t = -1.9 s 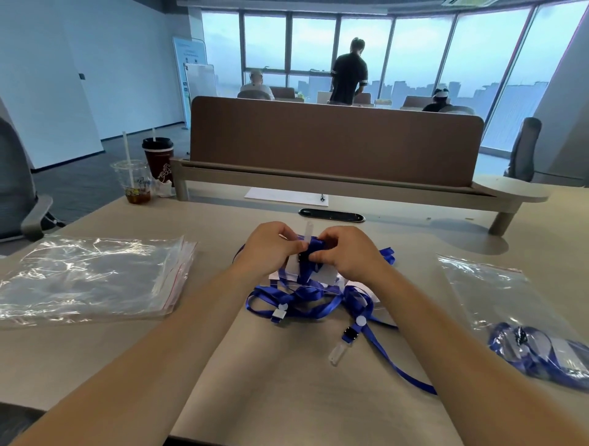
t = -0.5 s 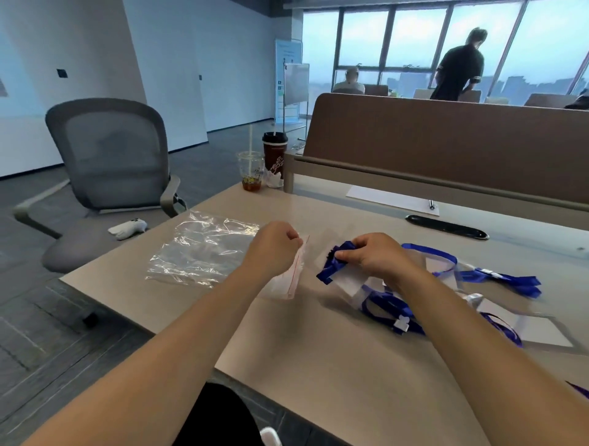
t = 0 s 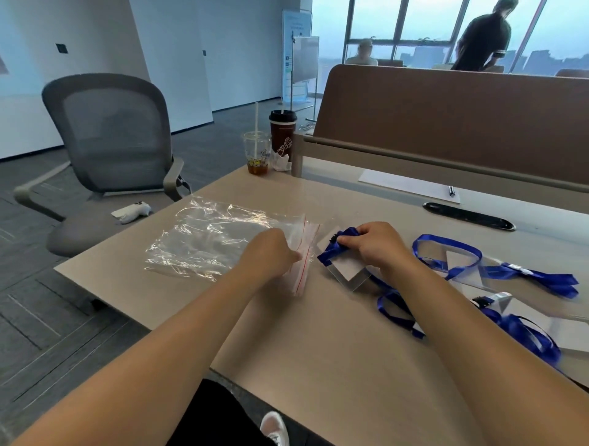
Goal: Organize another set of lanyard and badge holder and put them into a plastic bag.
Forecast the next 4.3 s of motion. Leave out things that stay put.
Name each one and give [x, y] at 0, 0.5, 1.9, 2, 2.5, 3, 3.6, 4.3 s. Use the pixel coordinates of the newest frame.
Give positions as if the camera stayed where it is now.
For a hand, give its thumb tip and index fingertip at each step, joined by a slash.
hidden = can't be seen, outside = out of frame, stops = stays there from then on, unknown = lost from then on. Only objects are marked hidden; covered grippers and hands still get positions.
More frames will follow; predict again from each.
blue lanyard with badge holder: [342, 257] [337, 248] [395, 285] [393, 281] [393, 267] [385, 267] [384, 265] [386, 254]
clear zip plastic bag: [228, 243] [227, 236] [317, 253] [320, 254] [326, 257] [326, 260] [326, 259] [344, 247]
left hand: [302, 253]/[287, 255] [282, 240]/[285, 239] [354, 269]/[360, 268] [362, 266]/[365, 270] [370, 265]/[371, 271] [368, 263]/[369, 268] [369, 256]/[366, 260] [355, 260]/[357, 267]
right hand: [336, 236]/[343, 242] [332, 222]/[340, 227] [395, 261]/[412, 261] [394, 261]/[414, 260] [397, 247]/[410, 252] [401, 263]/[402, 258] [400, 254]/[407, 255] [404, 242]/[412, 249]

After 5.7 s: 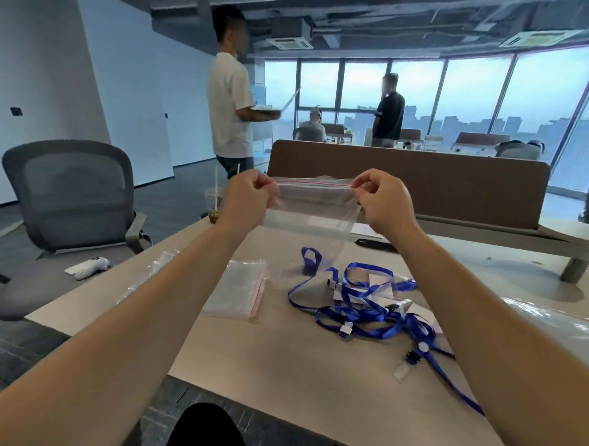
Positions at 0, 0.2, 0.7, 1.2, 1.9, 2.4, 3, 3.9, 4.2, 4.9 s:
blue lanyard with badge holder: [308, 265] [308, 263] [310, 319] [306, 319] [303, 319] [303, 319] [298, 325] [309, 321] [349, 311] outside
clear zip plastic bag: [308, 230] [308, 222] [315, 267] [305, 281] [302, 289] [301, 287] [305, 282] [320, 276] [367, 265] outside
left hand: [275, 186]/[276, 189] [270, 168]/[274, 172] [276, 193]/[279, 197] [297, 216]/[298, 217] [289, 220]/[293, 226] [279, 215]/[284, 219] [262, 210]/[269, 212] [280, 195]/[286, 195] [323, 179]/[327, 185] [576, 216]/[581, 230]
right hand: [357, 187]/[350, 188] [360, 175]/[363, 166] [353, 200]/[356, 198] [303, 221]/[304, 212] [294, 227]/[296, 231] [298, 223]/[300, 228] [348, 223]/[347, 226] [378, 212]/[376, 221] [436, 197]/[433, 207] outside

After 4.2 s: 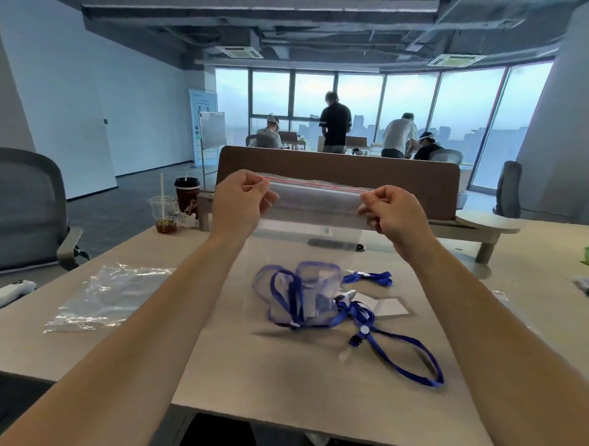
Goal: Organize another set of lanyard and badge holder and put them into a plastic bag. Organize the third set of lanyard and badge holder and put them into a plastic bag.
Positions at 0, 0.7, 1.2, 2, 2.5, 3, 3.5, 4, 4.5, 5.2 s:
blue lanyard with badge holder: [288, 301] [538, 353] [496, 344] [501, 334] stops
clear zip plastic bag: [304, 257] [541, 294] [501, 313] [498, 324] stops
blue lanyard with badge holder and clip: [364, 317] [364, 317] [364, 317] [364, 317] [364, 317] [364, 317] [362, 324] [364, 314] [354, 302] [351, 298]
left hand: [262, 181]/[266, 186] [466, 204]/[470, 216] [465, 264]/[452, 242] [459, 271]/[456, 262] [368, 268]/[373, 270] [360, 287]/[358, 289] [372, 306]/[367, 296] [373, 279]/[366, 272] [330, 259]/[331, 263] [317, 278]/[320, 270]
right hand: [362, 194]/[361, 203] outside [530, 262]/[540, 261] [483, 263]/[486, 261] [399, 267]/[396, 269] [381, 276]/[378, 282] [390, 288]/[390, 294] [395, 285]/[391, 294] [377, 306]/[381, 311] [378, 307]/[378, 311]

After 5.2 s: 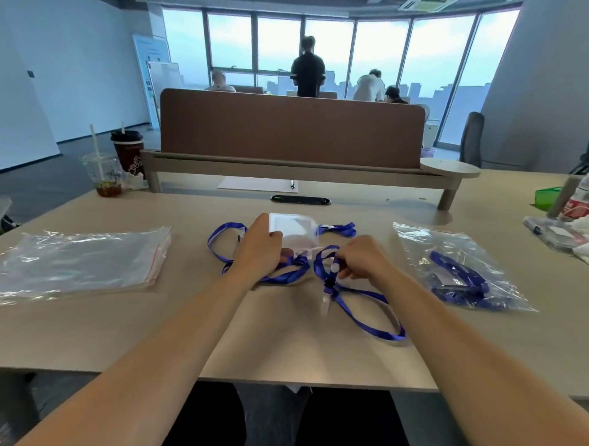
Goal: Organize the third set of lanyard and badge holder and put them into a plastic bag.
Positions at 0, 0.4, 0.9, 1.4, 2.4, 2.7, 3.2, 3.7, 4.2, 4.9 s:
blue lanyard with badge holder and clip: [311, 248] [315, 244] [315, 246] [312, 242] [296, 224] [281, 225] [293, 244] [311, 241] [278, 213] [258, 221]
left hand: [273, 230]/[276, 221] [286, 231]/[289, 216] [290, 227]/[296, 221] [298, 218]/[297, 217] [279, 199]/[272, 201] [266, 201]/[259, 199] [285, 222]/[278, 220] [296, 227]/[300, 221] [263, 198]/[258, 198] [247, 224]/[252, 210]
right hand: [339, 255]/[339, 259] [343, 232]/[334, 231] [320, 218]/[317, 217] [322, 223]/[318, 222] [329, 206]/[298, 241] [297, 252]/[291, 253] [309, 234]/[300, 232] [322, 219]/[319, 221] [295, 239]/[287, 238] [257, 234]/[245, 233]

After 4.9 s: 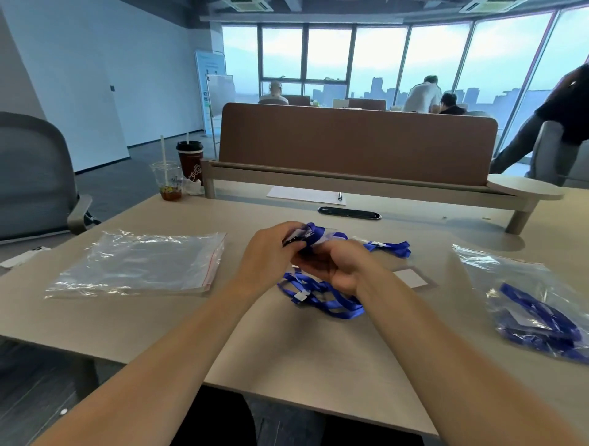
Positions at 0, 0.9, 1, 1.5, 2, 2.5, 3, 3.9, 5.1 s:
blue lanyard with badge holder and clip: [311, 237] [228, 248] [224, 251] [227, 248] [245, 246] [249, 246] [244, 251] [247, 252] [249, 241]
clear zip plastic bag: [143, 264] [143, 264] [143, 264] [143, 264] [143, 264] [145, 267] [148, 263] [153, 259] [157, 261]
left hand: [300, 239]/[306, 226] [225, 266]/[226, 233] [220, 266]/[224, 240] [215, 263]/[220, 236] [224, 257]/[205, 255] [202, 261]/[202, 266] [201, 250]/[206, 253] [217, 244]/[222, 246] [212, 256]/[212, 257]
right hand: [310, 251]/[298, 248] [239, 248]/[234, 247] [235, 252]/[230, 252] [235, 249]/[234, 248] [252, 247]/[253, 245] [256, 244]/[256, 243] [249, 248]/[252, 248] [252, 252]/[259, 248] [256, 244]/[255, 241]

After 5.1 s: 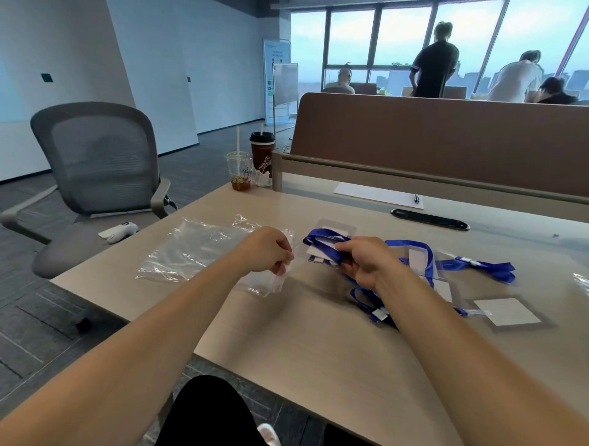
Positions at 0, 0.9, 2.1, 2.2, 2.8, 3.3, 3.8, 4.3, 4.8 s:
blue lanyard with badge holder and clip: [327, 245] [322, 253] [306, 269] [306, 268] [309, 268] [295, 263] [292, 254] [298, 262] [302, 271]
clear zip plastic bag: [230, 252] [231, 253] [247, 253] [249, 252] [263, 261] [285, 253] [291, 247] [290, 242] [295, 250]
left hand: [287, 256]/[288, 258] [302, 248]/[301, 252] [292, 257]/[291, 255] [296, 256]/[292, 254] [304, 283]/[282, 277] [259, 260]/[270, 260] [275, 228]/[265, 231] [252, 200]/[255, 204] [254, 216]/[258, 218]
right hand: [335, 250]/[332, 246] [328, 259]/[337, 250] [329, 258]/[325, 259] [328, 258]/[325, 260] [324, 258]/[323, 256] [334, 251]/[323, 252] [335, 236]/[332, 234] [341, 198]/[339, 194] [345, 219]/[343, 211]

